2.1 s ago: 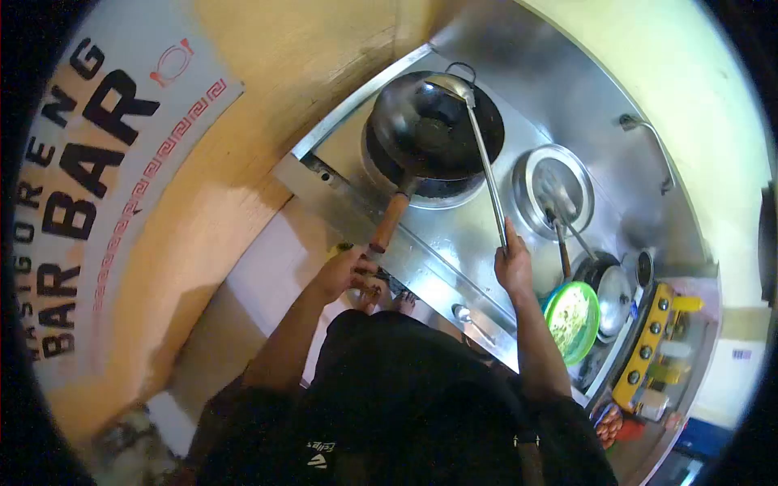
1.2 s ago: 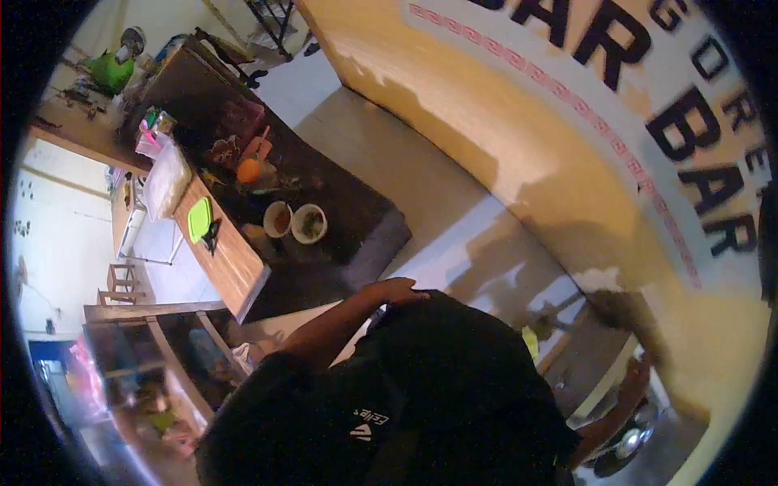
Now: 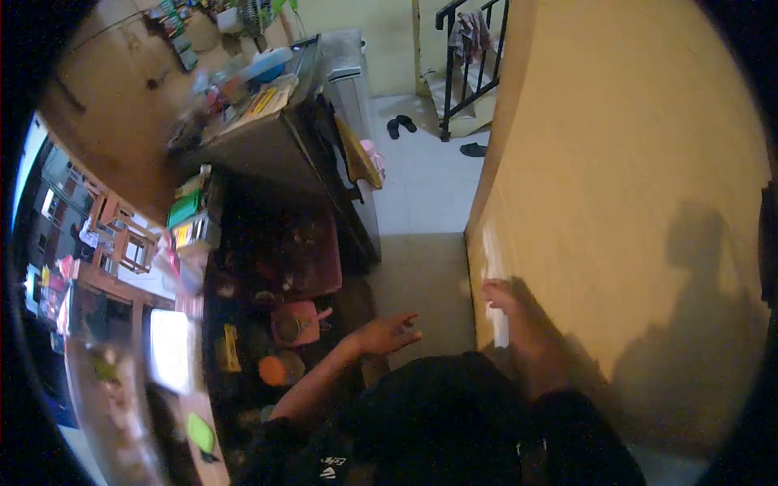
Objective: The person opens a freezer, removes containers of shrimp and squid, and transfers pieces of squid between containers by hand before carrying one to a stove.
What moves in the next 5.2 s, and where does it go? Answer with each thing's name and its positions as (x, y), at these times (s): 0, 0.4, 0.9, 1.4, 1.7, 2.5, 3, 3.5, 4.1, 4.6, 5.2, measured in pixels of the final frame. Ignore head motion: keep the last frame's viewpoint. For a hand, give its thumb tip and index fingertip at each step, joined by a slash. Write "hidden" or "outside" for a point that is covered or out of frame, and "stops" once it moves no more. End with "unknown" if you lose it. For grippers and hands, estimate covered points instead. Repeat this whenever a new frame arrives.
white chest freezer lid: (342, 53) (342, 53) (342, 53) (342, 53) (329, 44) (298, 28) (294, 38) (294, 38) (294, 38) (294, 38) (300, 45)
clear container of shrimp: hidden hidden hidden hidden hidden (334, 75) (335, 87) (323, 51) (354, 57) (367, 60) (354, 45)
clear container full of squid: hidden hidden hidden hidden hidden hidden hidden hidden (333, 85) (330, 78) (313, 16)
left hand: (412, 342)/(413, 323) (399, 167)/(408, 171) (364, 83)/(369, 85) (345, 65)/(346, 72) (343, 55)/(344, 60) (300, 14)/(302, 19) (362, 46)/(365, 53) (327, 48)/(323, 56) (357, 44)/(352, 57) (369, 43)/(368, 56) (361, 41)/(352, 48)
right hand: (485, 286)/(483, 283) (445, 136)/(449, 134) (451, 102)/(452, 104) (416, 62)/(414, 61) (425, 74)/(421, 74) (341, 59)/(337, 61) (324, 85)/(319, 88) (311, 54)/(307, 56) (322, 86)/(316, 88) (319, 78)/(315, 80) (306, 12)/(302, 13)

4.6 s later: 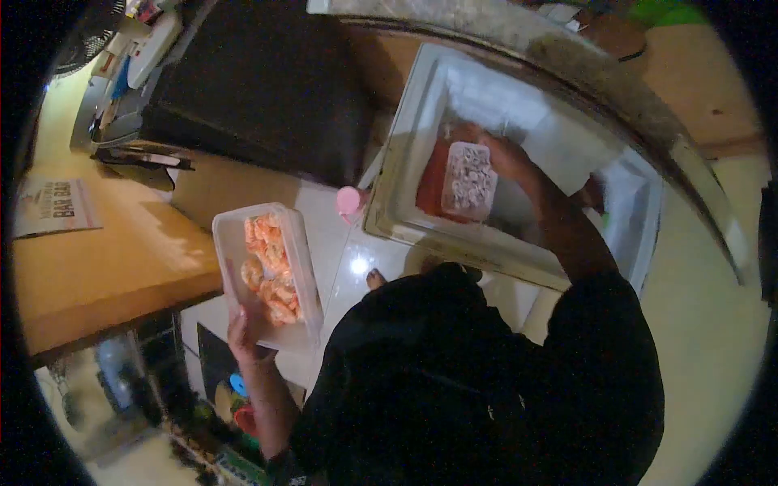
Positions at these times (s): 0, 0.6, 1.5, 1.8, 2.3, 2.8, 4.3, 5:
white chest freezer lid: (565, 58) (588, 82) (512, 162) (472, 191) stops
clear container of shrimp: (267, 273) (268, 286) (277, 299) (330, 232) (337, 254) (333, 224) (208, 280) (208, 280)
clear container full of squid: (469, 181) (728, 216) (543, 245) (517, 228) (488, 257) (476, 256) stops
clear container with a few squid rings: hidden (283, 273) (310, 280) (354, 219) (358, 240) (370, 249) (247, 300) (244, 317)
left hand: (242, 309)/(240, 275) (245, 292)/(233, 245) (266, 269)/(262, 249) (321, 210)/(319, 198) (322, 224)/(323, 213) (315, 197)/(311, 192) (241, 314)/(218, 273) (244, 331)/(215, 294)
right hand: (485, 151)/(482, 138) (752, 175)/(749, 153) (589, 231)/(594, 218) (568, 224)/(574, 210) (536, 254)/(551, 243) (380, 268)/(405, 251) (270, 284)/(263, 272) (221, 292)/(218, 280)

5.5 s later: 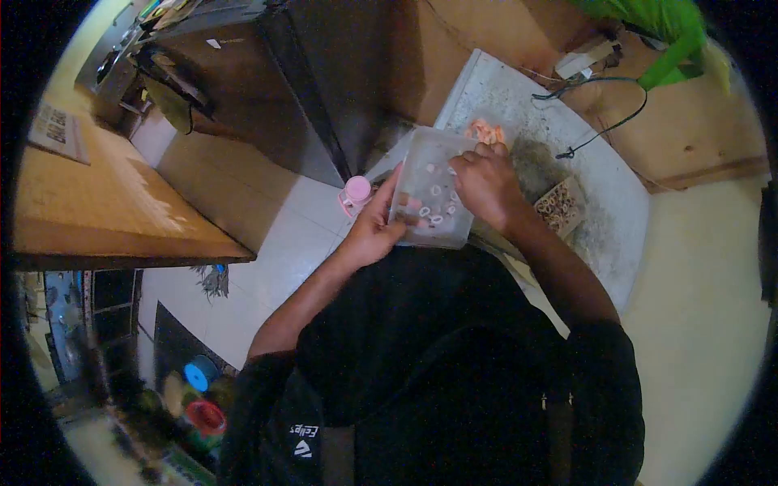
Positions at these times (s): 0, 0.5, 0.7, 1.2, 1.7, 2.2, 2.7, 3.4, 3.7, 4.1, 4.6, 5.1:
clear container with a few squid rings: (433, 188) (431, 192) (427, 195) (426, 191) (426, 198) (426, 198) (425, 199) (426, 198) (426, 205) stops
left hand: (398, 217)/(406, 158) (401, 219)/(404, 160) (398, 225)/(403, 167) (398, 225)/(402, 167) (401, 229)/(405, 175) (401, 232)/(400, 175) (401, 233)/(400, 175) (404, 233)/(399, 175) (395, 243)/(398, 182) (395, 249)/(398, 184) (397, 251)/(400, 187) (403, 252)/(404, 188)
right hand: (460, 176)/(457, 161) (445, 162)/(449, 150) (433, 184)/(436, 170) (430, 183)/(427, 172) (442, 157)/(436, 151) (447, 147)/(437, 139) (454, 168)/(442, 144) (446, 196)/(436, 183) (444, 218)/(437, 206) (438, 203)/(436, 198) (419, 243)/(411, 229) (436, 166)/(434, 160)

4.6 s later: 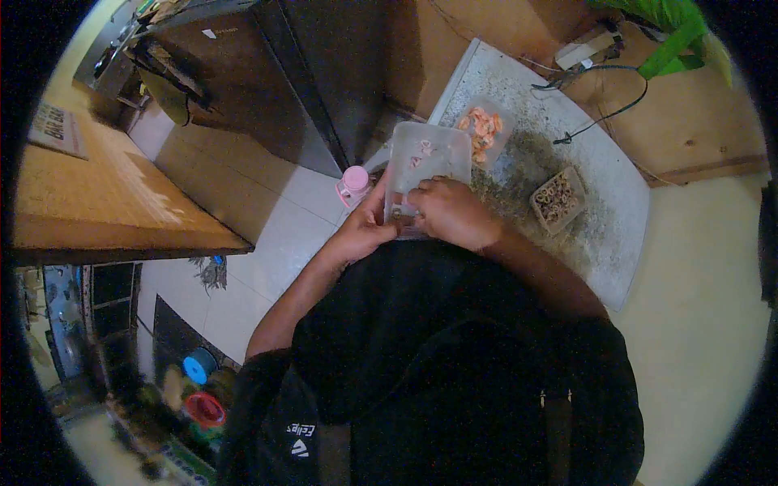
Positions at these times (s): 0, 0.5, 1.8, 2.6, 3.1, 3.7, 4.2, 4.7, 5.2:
left hand: (398, 224)/(401, 162) (404, 225)/(406, 163) (417, 236)/(410, 164) (413, 235)/(406, 164) (414, 234)/(407, 165) (414, 235)/(407, 166) (417, 239)/(411, 168) stops
right hand: (420, 217)/(411, 204) (437, 139)/(435, 134) (443, 216)/(431, 201) (455, 184)/(448, 178) (438, 130)/(427, 119) (429, 132)/(415, 118) (464, 196)/(462, 190) (460, 200)/(459, 195) (455, 203)/(454, 196)

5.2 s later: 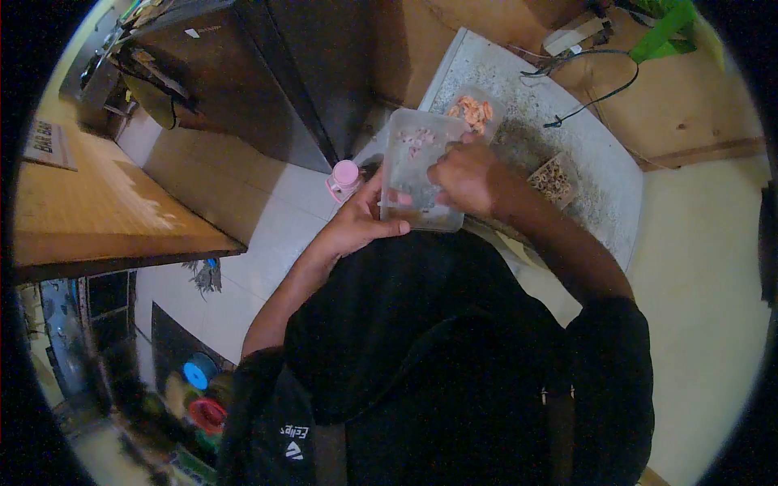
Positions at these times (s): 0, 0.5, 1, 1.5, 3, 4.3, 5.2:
clear container with a few squid rings: (423, 170) (424, 170) (425, 170) (441, 181) (490, 183) (530, 174) (532, 175)
small clump of squid pieces: hidden hidden hidden hidden (571, 188) (549, 179) (556, 159)
left hand: (408, 225)/(400, 155) (408, 225)/(401, 155) (409, 225)/(401, 156) (422, 226)/(421, 170) (470, 217)/(462, 173) (514, 210)/(504, 161) (520, 209)/(510, 161)
right hand: (445, 183)/(443, 177) (439, 181)/(437, 167) (443, 196)/(440, 187) (447, 143)/(448, 134) (571, 192)/(574, 183) (552, 184)/(545, 169) (554, 157)/(552, 155)

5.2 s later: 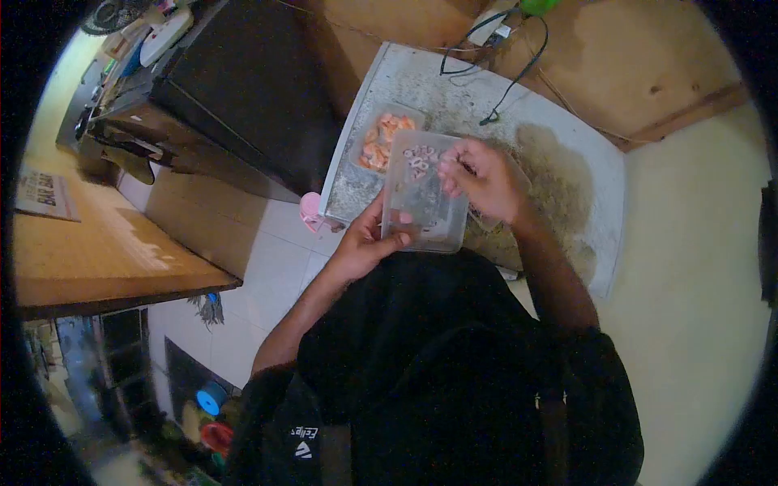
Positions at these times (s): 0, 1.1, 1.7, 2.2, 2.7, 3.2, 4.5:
small clump of squid pieces: hidden hidden hidden (506, 178) (473, 195) (454, 199) (448, 181)
right hand: (448, 165)/(448, 163) (487, 187)/(485, 174) (482, 188)/(482, 179) (506, 179)/(504, 164) (472, 200)/(464, 184) (453, 202)/(441, 187) (450, 182)/(443, 172)

